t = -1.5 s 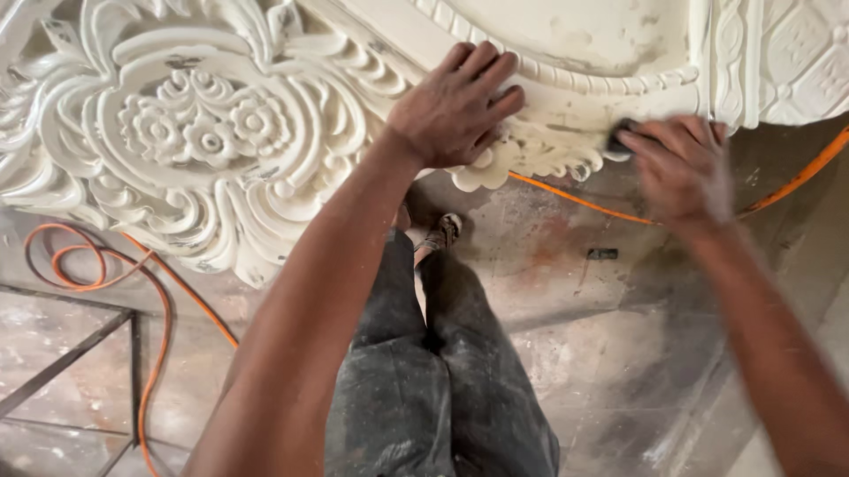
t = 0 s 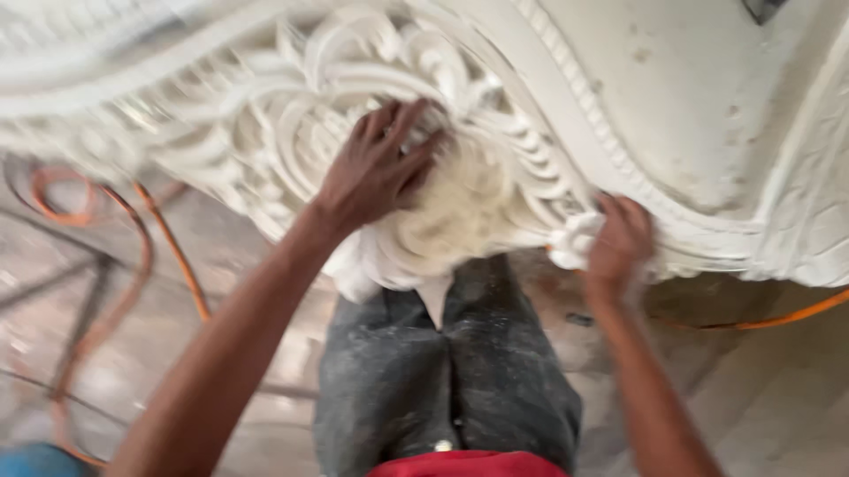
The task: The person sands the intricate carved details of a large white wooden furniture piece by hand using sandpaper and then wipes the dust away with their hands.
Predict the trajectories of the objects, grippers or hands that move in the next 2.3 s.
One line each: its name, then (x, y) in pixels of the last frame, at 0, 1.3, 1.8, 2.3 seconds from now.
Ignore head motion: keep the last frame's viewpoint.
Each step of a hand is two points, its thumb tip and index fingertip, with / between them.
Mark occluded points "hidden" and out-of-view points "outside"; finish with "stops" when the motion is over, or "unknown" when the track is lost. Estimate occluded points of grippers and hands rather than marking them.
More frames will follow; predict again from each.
small black folded sandpaper: hidden (200, 142) (215, 150) (178, 175)
left hand: (427, 168)/(442, 134) (101, 143)/(90, 132) unknown
right hand: (610, 201)/(603, 190) (156, 165)/(158, 166) (208, 139)/(214, 142) (166, 177)/(164, 178)

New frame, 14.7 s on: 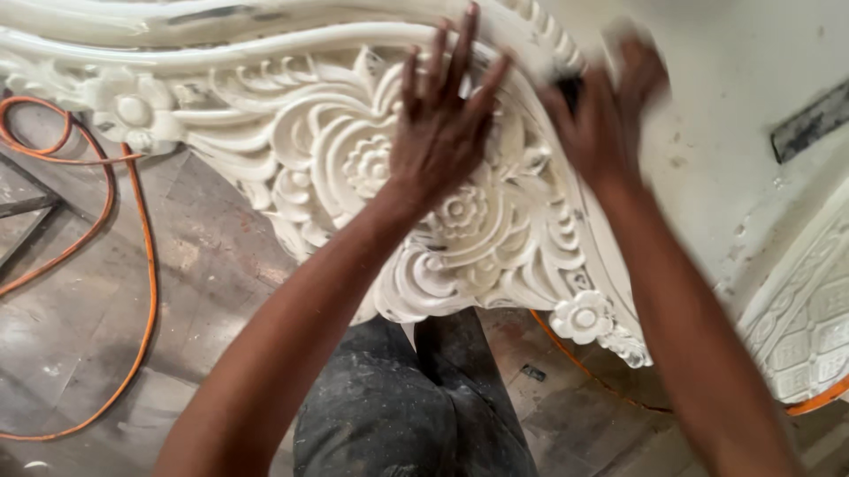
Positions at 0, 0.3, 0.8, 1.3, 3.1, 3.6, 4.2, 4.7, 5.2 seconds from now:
small black folded sandpaper: (568, 91) (598, 236) (617, 260) (632, 219) hidden hidden hidden (572, 235) (594, 271)
left hand: (496, 99)/(506, 43) (480, 87)/(490, 31) (485, 82)/(492, 26) unknown
right hand: (550, 101)/(584, 66) (578, 219)/(611, 212) (600, 259)/(634, 248) (627, 231)/(658, 218) (609, 222)/(627, 212) (611, 210)/(631, 202) (691, 314)/(721, 308) (678, 307)/(710, 303) (684, 311)/(724, 309)

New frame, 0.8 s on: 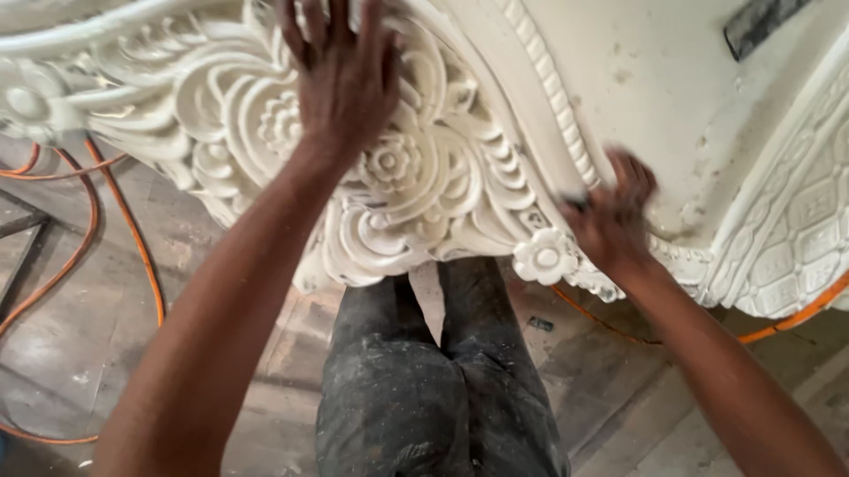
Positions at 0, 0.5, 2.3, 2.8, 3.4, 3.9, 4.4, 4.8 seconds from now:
small black folded sandpaper: (577, 203) (585, 157) hidden hidden hidden (528, 186) (558, 219) (586, 257)
right hand: (561, 205)/(590, 187) (582, 170)/(612, 150) (559, 164)/(576, 150) (559, 152)/(578, 138) (674, 245)/(704, 232) (662, 240)/(693, 230) (669, 243)/(708, 233) (698, 251)/(711, 250)

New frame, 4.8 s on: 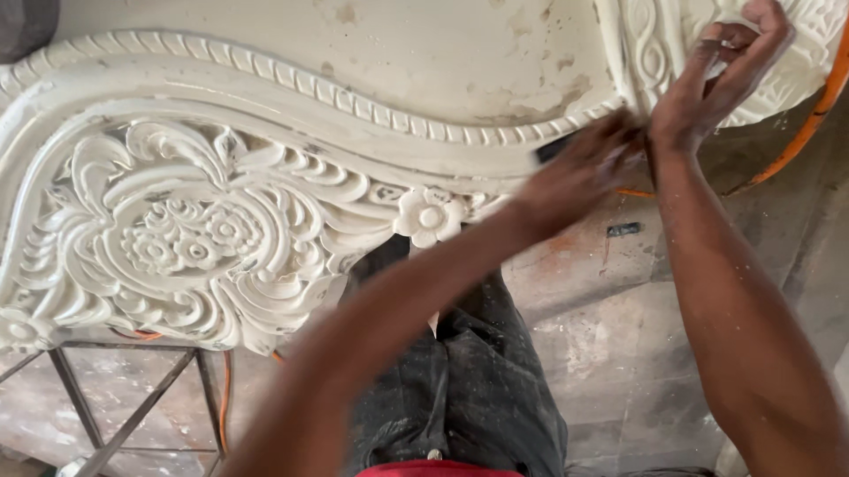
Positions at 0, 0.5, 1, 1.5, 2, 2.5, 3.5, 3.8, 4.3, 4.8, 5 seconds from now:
small black folded sandpaper: (560, 148) (303, 85) (370, 66) (351, 40) (112, 103) (90, 163) (98, 213) (73, 264) (60, 273) (73, 259) (71, 266)
left hand: (592, 163)/(634, 135) (328, 142)/(385, 136) (398, 117)/(432, 82) (384, 95)/(420, 67) (220, 157)/(185, 87) (181, 199)/(119, 141) (142, 221)/(117, 190) (127, 261)/(86, 228) (108, 282)/(88, 241) (122, 262)/(91, 227) (111, 270)/(93, 231)
right hand: (718, 28)/(740, 10) (700, 34)/outside (671, 74)/(705, 39) (537, 66)/(553, 36) (557, 67)/(578, 34) (281, 71)/(279, 26) (70, 97)/(67, 57) (80, 95)/(77, 60) (87, 95)/(82, 60) (87, 99)/(73, 65) (81, 100)/(68, 66)

